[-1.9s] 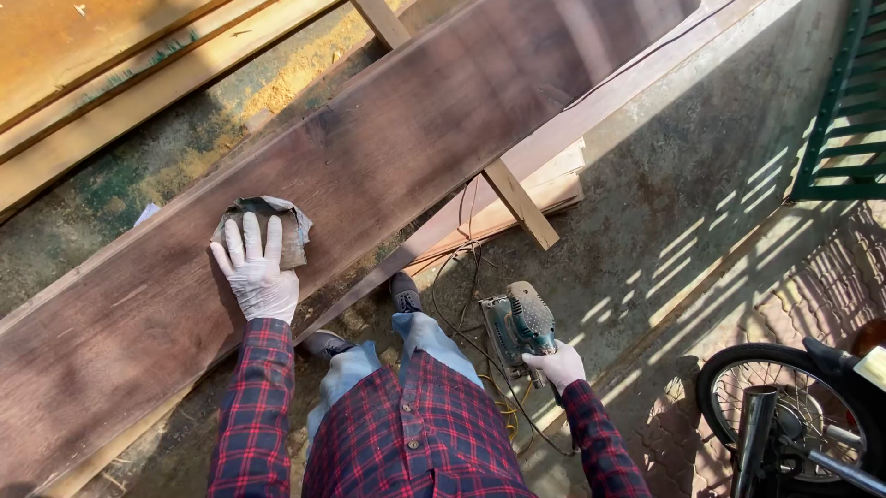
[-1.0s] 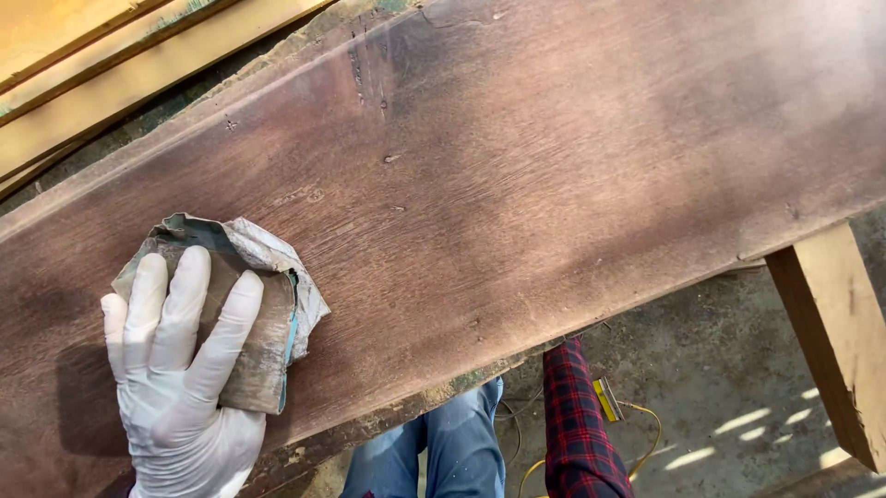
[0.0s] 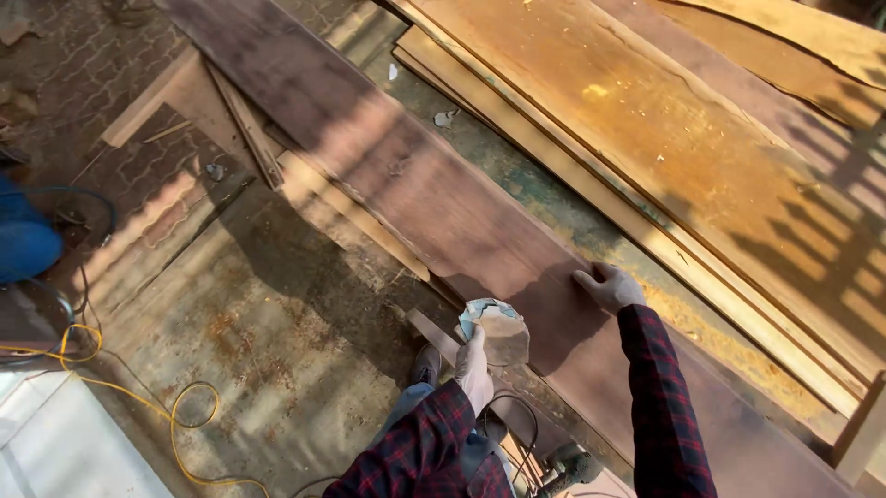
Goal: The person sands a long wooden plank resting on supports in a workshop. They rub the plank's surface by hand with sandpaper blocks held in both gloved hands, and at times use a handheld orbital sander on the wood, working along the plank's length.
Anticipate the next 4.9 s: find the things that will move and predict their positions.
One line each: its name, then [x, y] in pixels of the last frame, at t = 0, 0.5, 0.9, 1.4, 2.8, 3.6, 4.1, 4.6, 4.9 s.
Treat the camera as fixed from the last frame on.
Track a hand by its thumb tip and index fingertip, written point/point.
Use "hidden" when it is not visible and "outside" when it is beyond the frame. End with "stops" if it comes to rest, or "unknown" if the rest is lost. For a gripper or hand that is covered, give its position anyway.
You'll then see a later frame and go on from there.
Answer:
long reddish-brown wooden plank: [519, 270] [521, 280] [535, 275] [557, 350] [558, 321] [542, 315] [493, 321] [493, 310] [550, 318]
brown folded sandpaper block: [500, 339] [517, 338] [552, 323] [507, 329] [442, 353] [443, 332] [411, 351] [391, 337] [390, 339]
blue-grey sandpaper piece: [486, 313] [503, 312] [534, 297] hidden [433, 328] [428, 310] [401, 328] [394, 313] [394, 313]
left hand: [475, 321]/[490, 328] [497, 318]/[510, 322] [529, 312]/[547, 308] [519, 332]/[519, 304] [425, 340]/[442, 336] [422, 324]/[439, 315] [399, 340]/[414, 328] [382, 331]/[394, 326] [380, 328]/[390, 319]
right hand: [579, 270]/[595, 262] [579, 292]/[599, 292] [599, 317]/[623, 303] [566, 350]/[568, 342] [579, 367]/[607, 327] [637, 324]/[654, 330] [614, 322]/[633, 333] [608, 322]/[627, 334] [619, 337]/[639, 334]

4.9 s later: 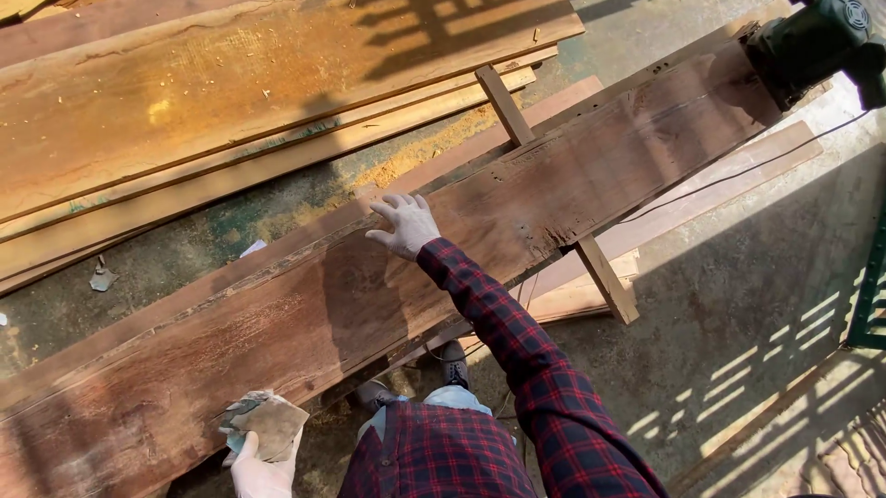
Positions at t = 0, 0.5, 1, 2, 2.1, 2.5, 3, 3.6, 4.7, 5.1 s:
green orbital sander: [516, 294] [516, 294] [516, 294] [516, 294] [516, 294] [516, 294] [516, 294] [516, 294] [658, 395] outside
brown folded sandpaper block: [270, 427] [318, 327] [365, 300] [471, 248] [465, 243] [475, 240] [458, 223] [449, 260] [448, 262] [456, 247]
blue-grey sandpaper piece: [246, 412] [327, 313] [370, 283] [483, 233] [475, 228] [487, 227] [465, 212] [463, 243] [463, 247] [473, 230]
left hand: [249, 435]/[251, 418] [318, 340]/[303, 312] [370, 311]/[364, 281] [475, 269]/[472, 226] [476, 263]/[474, 225] [486, 267]/[479, 222] [456, 238]/[453, 207] [456, 283]/[454, 237] [463, 287]/[451, 243] [467, 272]/[459, 227]
right hand: [370, 236]/[381, 218] [560, 298]/[554, 296] [568, 382]/[560, 385] [695, 321]/[684, 319] [721, 316]/[707, 315] [702, 325]/[682, 326] [674, 298]/[660, 300] [538, 345]/[541, 341] [660, 410]/[668, 419] [884, 453]/outside

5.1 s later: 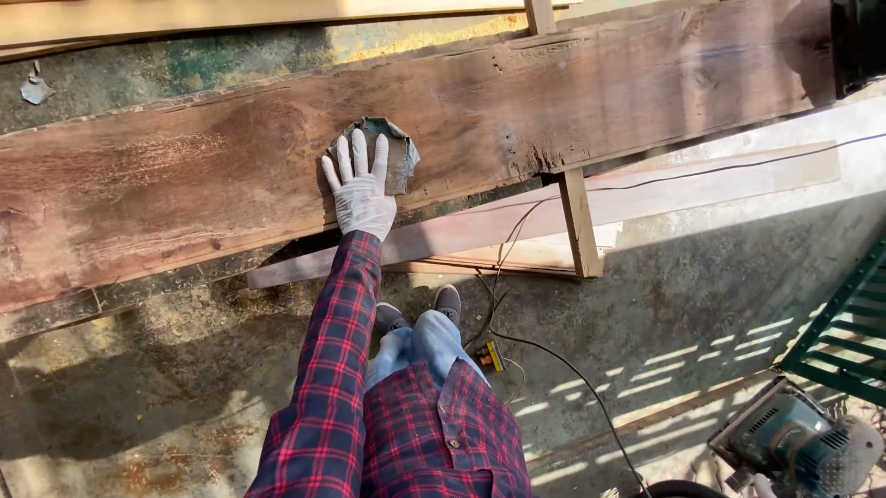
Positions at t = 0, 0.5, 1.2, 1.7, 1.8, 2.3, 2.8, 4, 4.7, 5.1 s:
green orbital sander: [796, 443] [656, 190] [587, 103] [564, 88] [545, 80] [415, 52] [547, 54] [517, 60] [501, 89] [573, 128]
brown folded sandpaper block: [374, 159] [370, 180] [480, 72] [572, 77] [540, 64] [380, 60] [533, 40] [486, 47] [476, 58] [560, 89]
blue-grey sandpaper piece: [399, 144] [394, 163] [487, 51] [443, 47] [434, 47] [388, 43] [547, 24] [495, 32] [486, 43] [571, 77]
left hand: [382, 194]/[380, 134] [383, 215]/[376, 155] [481, 87]/[475, 60] [555, 110]/[560, 59] [525, 97]/[524, 52] [373, 67]/[374, 66] [520, 52]/[518, 42] [476, 62]/[471, 58] [464, 71]/[461, 70] [549, 110]/[536, 99]
right hand: [740, 462]/[742, 467] [682, 264]/[691, 256] [617, 192]/[619, 171] [605, 161]/[607, 135] [584, 149]/[588, 124] [466, 128]/[463, 105] [588, 130]/[586, 103] [557, 112]/[547, 87] [548, 130]/[548, 109] [611, 162]/[614, 136]

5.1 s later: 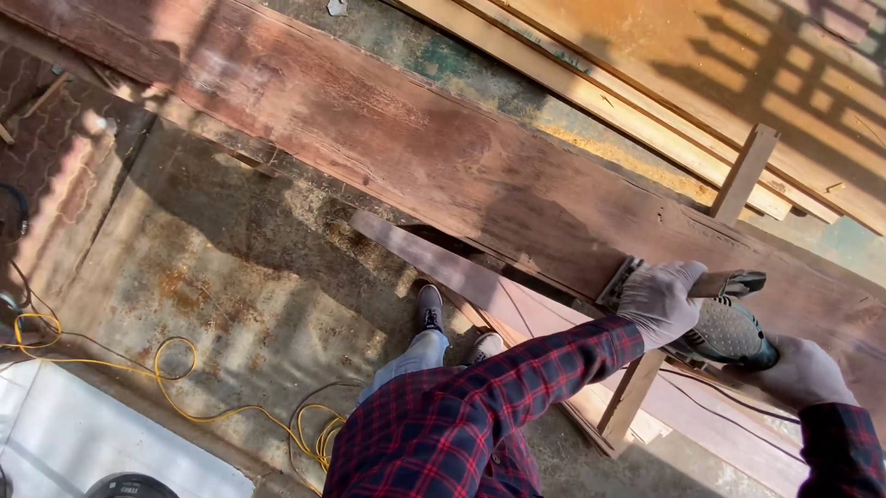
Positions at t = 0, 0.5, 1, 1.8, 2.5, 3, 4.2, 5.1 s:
green orbital sander: [713, 328] [569, 241] [365, 145] [583, 192] [449, 116] [562, 138] [639, 217] [586, 221]
brown folded sandpaper block: [724, 285] [578, 185] [374, 91] [545, 132] [385, 150] [384, 144] [382, 135] [553, 165]
blue-grey sandpaper piece: [743, 284] [593, 178] [382, 80] [560, 111] [398, 132] [400, 128] [399, 121] [575, 151]
left hand: [701, 294]/[696, 277] [560, 187]/[557, 191] [357, 93]/[360, 107] [532, 146]/[525, 126] [388, 179]/[383, 130] [386, 173]/[385, 125] [383, 164]/[381, 116] [537, 176]/[550, 145]
right hand: [727, 372]/[746, 351] [606, 285]/[623, 260] [424, 195]/[436, 172] [612, 245]/[631, 242] [500, 177]/[518, 164] [585, 200]/[608, 191] [645, 275]/[661, 274] [584, 272]/[608, 264]

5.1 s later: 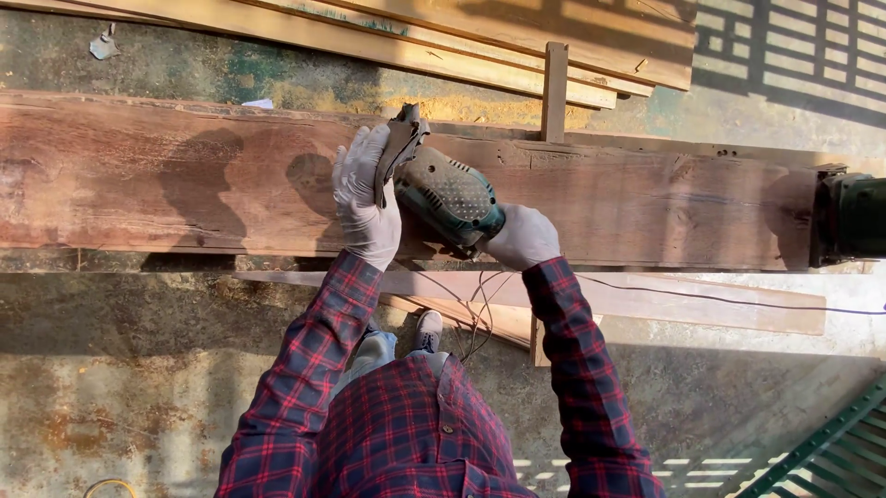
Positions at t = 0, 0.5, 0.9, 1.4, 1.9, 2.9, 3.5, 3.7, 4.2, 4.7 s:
green orbital sander: [446, 198] [642, 189] [716, 214] [721, 213] [801, 199] stops
brown folded sandpaper block: [397, 152] [387, 187] [350, 224] [367, 238] [450, 237] [361, 178] [367, 184] stops
blue-grey sandpaper piece: [413, 131] [397, 178] [338, 212] [352, 219] [447, 222] [449, 200] [472, 213] [675, 189] [678, 168] [700, 205]
left hand: [389, 167]/[384, 133] [374, 210]/[372, 189] [344, 236]/[346, 224] [358, 245]/[363, 237] [442, 247]/[459, 231] [366, 208]/[373, 158] [382, 226]/[392, 170] stops
right hand: [473, 240]/[492, 223] [638, 234]/[652, 233] [704, 250]/[715, 252] [714, 253]/[732, 252] [445, 293]/[440, 259] [432, 231]/[437, 196] [479, 245]/[464, 207] [643, 190]/[649, 171] [640, 169]/[654, 149] [650, 208]/[659, 185]

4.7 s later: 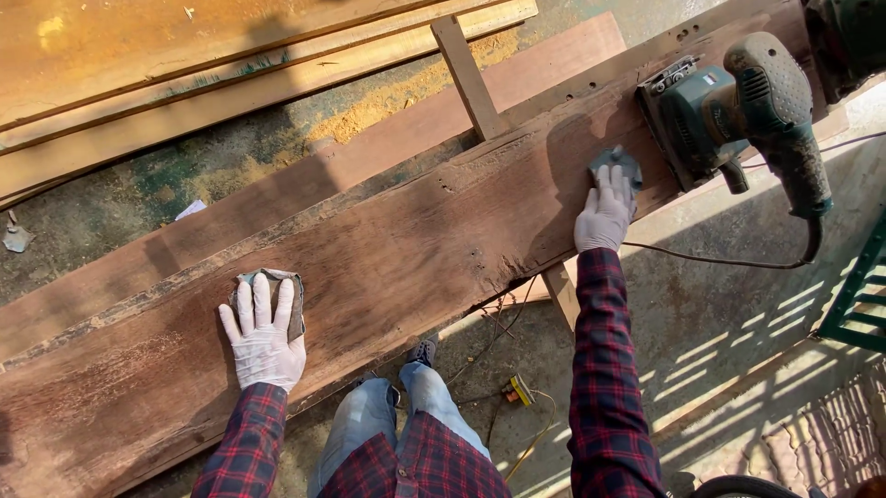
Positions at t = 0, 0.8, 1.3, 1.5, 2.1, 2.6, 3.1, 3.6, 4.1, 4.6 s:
brown folded sandpaper block: [270, 306] [278, 308] [277, 313] [273, 311] [437, 285] [368, 230] [367, 259] [372, 263] [378, 259] [481, 284]
blue-grey sandpaper piece: [615, 172] [409, 281] [382, 229] [369, 243] [530, 209] [530, 205] [555, 195] [577, 172] [482, 200] [584, 214]
left hand: [304, 328]/[288, 280] [306, 327]/[292, 284] [307, 337]/[290, 291] [305, 335]/[291, 289] [442, 313]/[444, 269] [392, 244]/[384, 210] [385, 293]/[392, 248] [385, 296]/[393, 249] [390, 294]/[399, 248] [478, 320]/[491, 272]
right hand: [567, 191]/[566, 165] [429, 303]/[397, 284] [398, 261]/[370, 234] [372, 277]/[350, 251] [512, 234]/[511, 206] [514, 232]/[513, 203] [546, 219]/[541, 193] [556, 184]/[561, 161] [477, 237]/[464, 208] [565, 235]/[567, 209]

